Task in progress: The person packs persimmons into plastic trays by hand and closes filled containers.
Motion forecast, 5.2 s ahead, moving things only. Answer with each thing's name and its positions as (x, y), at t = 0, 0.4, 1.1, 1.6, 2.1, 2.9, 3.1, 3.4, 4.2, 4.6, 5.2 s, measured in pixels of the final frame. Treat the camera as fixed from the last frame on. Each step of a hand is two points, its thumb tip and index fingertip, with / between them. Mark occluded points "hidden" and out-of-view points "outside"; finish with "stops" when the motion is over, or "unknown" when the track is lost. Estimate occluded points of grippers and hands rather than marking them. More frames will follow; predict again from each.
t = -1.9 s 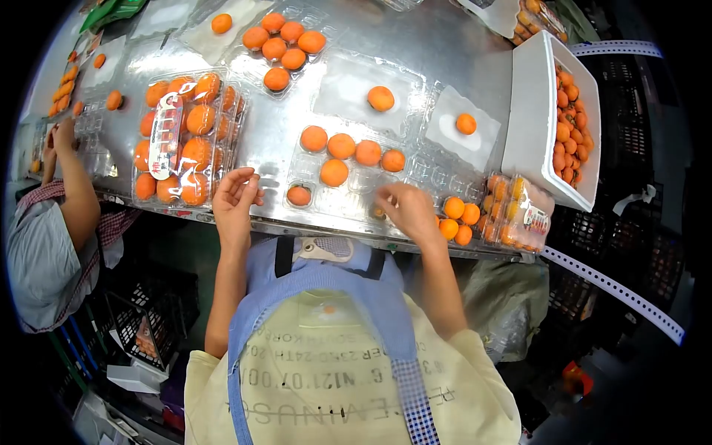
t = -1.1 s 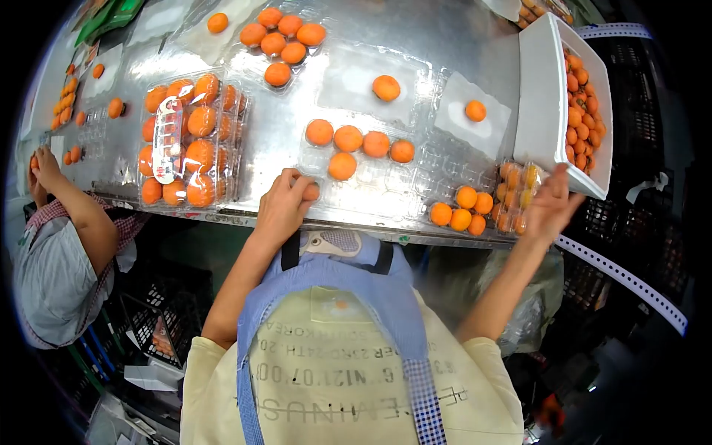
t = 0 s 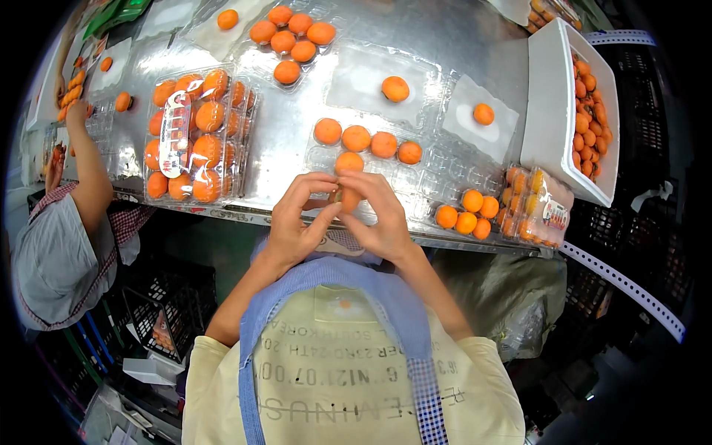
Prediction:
small reddish persimmon: (347, 198) (340, 195) (499, 149) hidden hidden hidden hidden hidden hidden hidden hidden
orange persimmon: (356, 138) (356, 138) (356, 138) (356, 138) (356, 138) (356, 138) (356, 138) (352, 138) (351, 163) (374, 169) hidden
left hand: (336, 206)/(333, 186) (321, 189)/(328, 183) (319, 183)/(330, 180) (293, 172)/(296, 166) (301, 182)/(297, 168) (308, 177)/(306, 167) (332, 189)/(331, 180) (328, 193)/(329, 186) (348, 179)/(350, 143) (348, 177)/(357, 156) (329, 187)/(330, 176)
right hand: (343, 215)/(344, 181) (339, 216)/(347, 176) (494, 162)/(495, 146) (422, 166)/(420, 152) (315, 206)/(314, 201) (568, 153)/(560, 132) (390, 141)/(397, 122) (353, 151)/(358, 133) (372, 177)/(368, 150) (379, 183)/(394, 143) (369, 173)/(381, 138)

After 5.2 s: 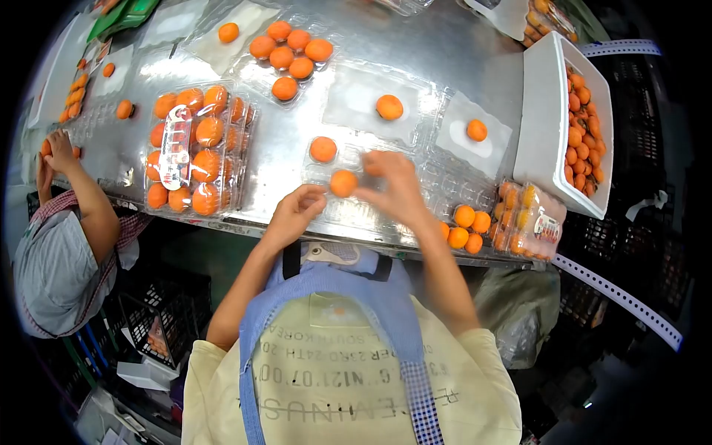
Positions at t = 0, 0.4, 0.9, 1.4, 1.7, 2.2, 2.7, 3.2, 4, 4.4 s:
yellow-orange persimmon: (344, 184) (343, 183) (332, 196) (339, 198) (340, 200) (332, 198) (332, 200) (323, 199) (352, 196) (342, 203)
left hand: (323, 203)/(325, 192) (323, 204)/(323, 190) (315, 189)/(336, 189) (324, 194)/(336, 178) (327, 197)/(337, 180) (311, 183)/(332, 190) (320, 185)/(341, 191) (306, 179)/(338, 188) (330, 192)/(337, 188) (325, 193)/(329, 193)
right hand: (362, 191)/(374, 157) (344, 199)/(347, 167) (334, 216)/(341, 175) (341, 207)/(342, 180) (343, 202)/(343, 181) (329, 218)/(335, 177) (327, 222)/(339, 180) (328, 220)/(337, 182) (340, 214)/(352, 180) (334, 224)/(339, 184)

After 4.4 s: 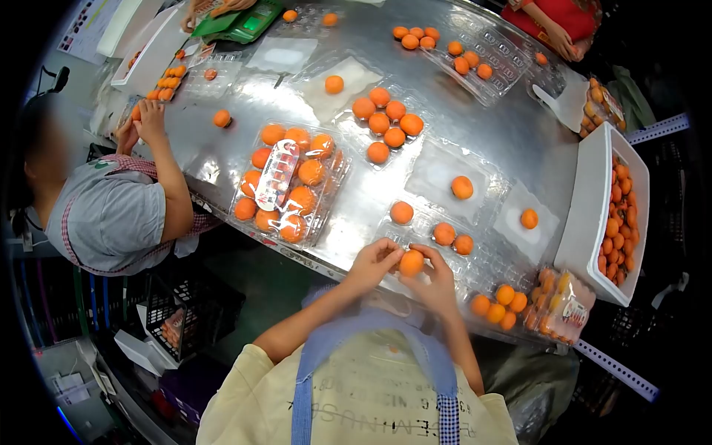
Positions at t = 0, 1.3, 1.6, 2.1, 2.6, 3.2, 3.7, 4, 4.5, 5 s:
yellow-orange persimmon: (411, 263) (407, 264) (405, 260) (411, 259) (413, 258) (469, 280) (467, 300) stops
left hand: (400, 252)/(402, 252) (407, 261)/(404, 248) (412, 278)/(411, 246) (407, 270)/(405, 251) (402, 256)/(402, 255) (393, 256)/(394, 254) stops
right hand: (401, 278)/(413, 247) (404, 280)/(420, 253) (412, 277)/(421, 245) (414, 274)/(422, 245) (418, 271)/(424, 244) (480, 284)/(476, 268) (462, 306)/(481, 292) (459, 307)/(476, 288) (462, 307)/(478, 290) (469, 305)/(480, 292)

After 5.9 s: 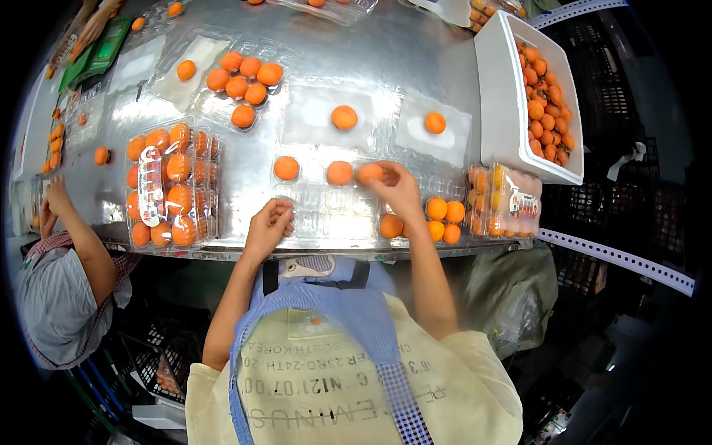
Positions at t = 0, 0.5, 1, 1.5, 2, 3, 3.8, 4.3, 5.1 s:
orange persimmon: (339, 172) (339, 172) (352, 162) hidden hidden hidden hidden hidden hidden
orange persimmon: (344, 118) (344, 118) (344, 118) (344, 118) (344, 118) (344, 118) (345, 119) (360, 115) hidden
left hand: (289, 214)/(291, 208) (288, 213)/(291, 207) (286, 215)/(289, 206) (283, 207)/(285, 205) (286, 207)/(284, 203) (277, 199)/(275, 191) (285, 189)/(275, 173) stops
right hand: (374, 180)/(380, 165) (430, 140)/(434, 124) (356, 164)/(352, 155) (441, 166)/(421, 173) (450, 178)/(427, 186) (377, 166)/(381, 148) (352, 118)/(363, 107) (355, 120)/(354, 106) (284, 177)/(286, 151)

